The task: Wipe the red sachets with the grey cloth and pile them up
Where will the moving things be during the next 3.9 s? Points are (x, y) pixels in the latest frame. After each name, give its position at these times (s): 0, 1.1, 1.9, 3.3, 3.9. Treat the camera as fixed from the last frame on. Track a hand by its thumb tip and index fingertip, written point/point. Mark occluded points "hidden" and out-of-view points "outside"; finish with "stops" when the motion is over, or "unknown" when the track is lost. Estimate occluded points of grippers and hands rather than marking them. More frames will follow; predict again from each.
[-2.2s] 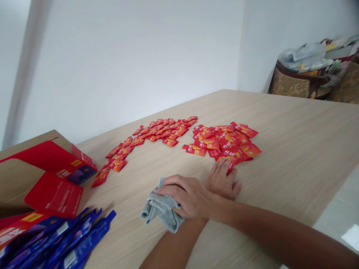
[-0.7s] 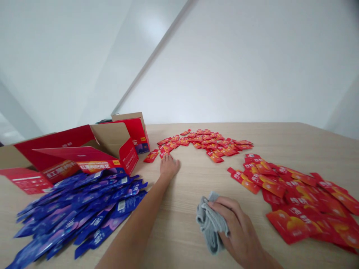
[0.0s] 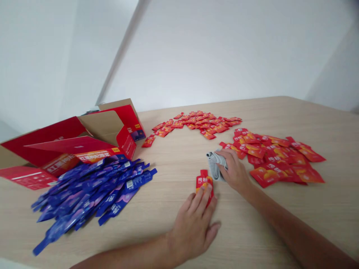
grey cloth: (217, 165) (202, 195) (206, 190) (204, 180) (204, 189)
red sachet: (204, 187) (193, 188) (188, 191) (195, 189) (193, 188)
left hand: (219, 228)/(219, 198) (226, 254)/(211, 216) (228, 249)/(212, 215) (225, 254)/(210, 217) (225, 254)/(210, 218)
right hand: (219, 162)/(215, 153) (207, 190)/(197, 183) (208, 187)/(201, 181) (206, 179)/(199, 171) (207, 185)/(199, 177)

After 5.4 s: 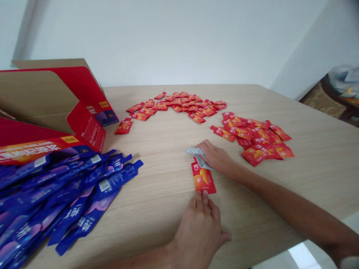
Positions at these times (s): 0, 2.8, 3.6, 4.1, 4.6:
grey cloth: (199, 156) (216, 175) (219, 166) (221, 160) (222, 155)
red sachet: (203, 179) (267, 166) stops
red sachet: (140, 116) (140, 116) (141, 115) (170, 143) (211, 188)
left hand: (229, 238)/(210, 203) (196, 145)/(195, 135) (157, 115)/(151, 111) (190, 161)/(183, 147) (229, 243)/(233, 212)
right hand: (202, 156)/(196, 150) (218, 175)/(211, 161) unknown

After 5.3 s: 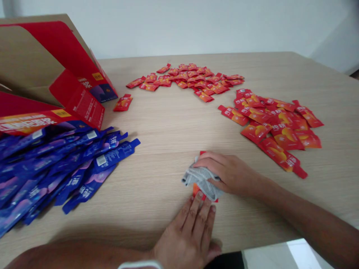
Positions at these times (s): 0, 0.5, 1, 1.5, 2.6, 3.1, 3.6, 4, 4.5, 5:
grey cloth: (201, 180) (211, 159) (211, 153) (209, 153) (206, 163) (208, 162) (206, 153) (199, 167) (194, 190) (201, 167)
red sachet: (202, 187) (201, 182) (198, 182) (197, 182) (198, 183) (198, 183) (199, 180) (199, 183) (197, 175) (199, 184)
left hand: (222, 251)/(215, 211) (224, 261)/(215, 208) (225, 257)/(215, 206) (223, 256)/(214, 206) (222, 256)/(215, 208) (222, 256)/(214, 208) (222, 254)/(213, 207) (222, 255)/(213, 208) (221, 251)/(214, 211) (221, 248)/(214, 208)
right hand: (207, 177)/(196, 169) (211, 158)/(204, 147) (213, 151)/(205, 141) (211, 150)/(204, 141) (208, 162)/(199, 152) (210, 161)/(199, 150) (208, 152)/(201, 143) (202, 164)/(193, 157) (200, 183)/(187, 181) (206, 166)/(194, 157)

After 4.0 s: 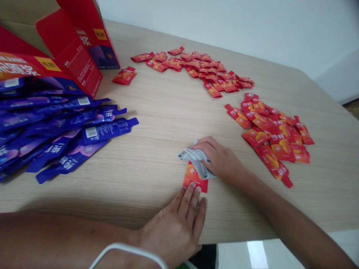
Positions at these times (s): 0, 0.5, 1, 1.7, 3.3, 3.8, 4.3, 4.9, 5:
grey cloth: (197, 160) (188, 181) (200, 160) (218, 133) (239, 157) (214, 159) (208, 146) (233, 137) (232, 137)
red sachet: (196, 175) (196, 166) (196, 175) (199, 167) (246, 137) stops
red sachet: (156, 66) (156, 66) (156, 66) (156, 66) (156, 66) (155, 63) (158, 66) (194, 172) (195, 174)
left hand: (205, 245)/(205, 202) (206, 242)/(205, 204) (206, 239)/(206, 201) (207, 243)/(207, 200) (210, 126)/(212, 117) (167, 79)/(161, 69) (173, 78)/(169, 70) (191, 214)/(202, 184) (192, 216)/(203, 187)
right hand: (200, 157)/(192, 149) (195, 176)/(184, 171) (205, 159)/(195, 148) (222, 132)/(220, 120) (239, 155)/(241, 134) (213, 164)/(211, 147) (208, 153)/(206, 137) (237, 131)/(237, 121) (236, 132)/(235, 121)

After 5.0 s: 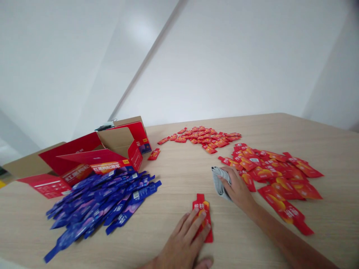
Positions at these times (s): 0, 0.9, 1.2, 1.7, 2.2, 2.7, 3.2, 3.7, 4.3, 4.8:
grey cloth: (222, 182) (212, 194) (199, 227) (202, 208) (203, 200) (205, 199) (203, 199) (202, 194) (204, 199) (203, 195)
red sachet: (203, 218) (200, 214) (198, 212) (198, 222) (198, 220) (198, 220) (197, 219) (198, 217) stops
left hand: (209, 268)/(211, 230) outside/(209, 252) outside/(208, 253) outside/(209, 253) outside/(209, 252) outside/(209, 252) outside/(208, 251) outside/(207, 251) outside/(207, 251) outside/(208, 252)
right hand: (221, 177)/(220, 170) (214, 191)/(207, 181) (206, 221)/(194, 215) (206, 208)/(196, 198) (205, 198)/(198, 189) (206, 196)/(199, 189) (204, 196)/(199, 188) (204, 193)/(199, 186) (205, 197)/(200, 188) (204, 191)/(200, 186)

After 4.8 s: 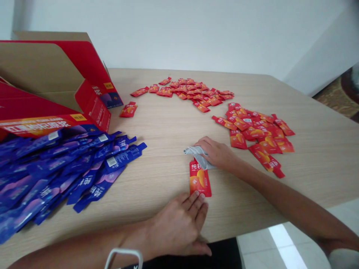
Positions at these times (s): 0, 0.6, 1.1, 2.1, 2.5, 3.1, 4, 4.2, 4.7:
grey cloth: (199, 156) (196, 159) (227, 139) (229, 138) (225, 141) (206, 155) (206, 156) (192, 186) (223, 139)
red sachet: (200, 178) (200, 179) (207, 176) (215, 170) (212, 171) (205, 173) (203, 175) (204, 170) (214, 166)
left hand: (213, 257)/(206, 206) (213, 254)/(206, 205) (204, 197)/(207, 182) (219, 179)/(217, 177) (213, 229)/(213, 204) (216, 233)/(207, 202) (217, 237)/(206, 203) (216, 236)/(205, 205) (213, 216)/(215, 196)
right hand: (200, 153)/(195, 148) (198, 158)/(194, 152) (227, 135)/(228, 128) (232, 134)/(229, 127) (226, 138)/(224, 131) (207, 153)/(204, 148) (208, 155)/(202, 146) (197, 179)/(187, 175) (227, 137)/(224, 127)

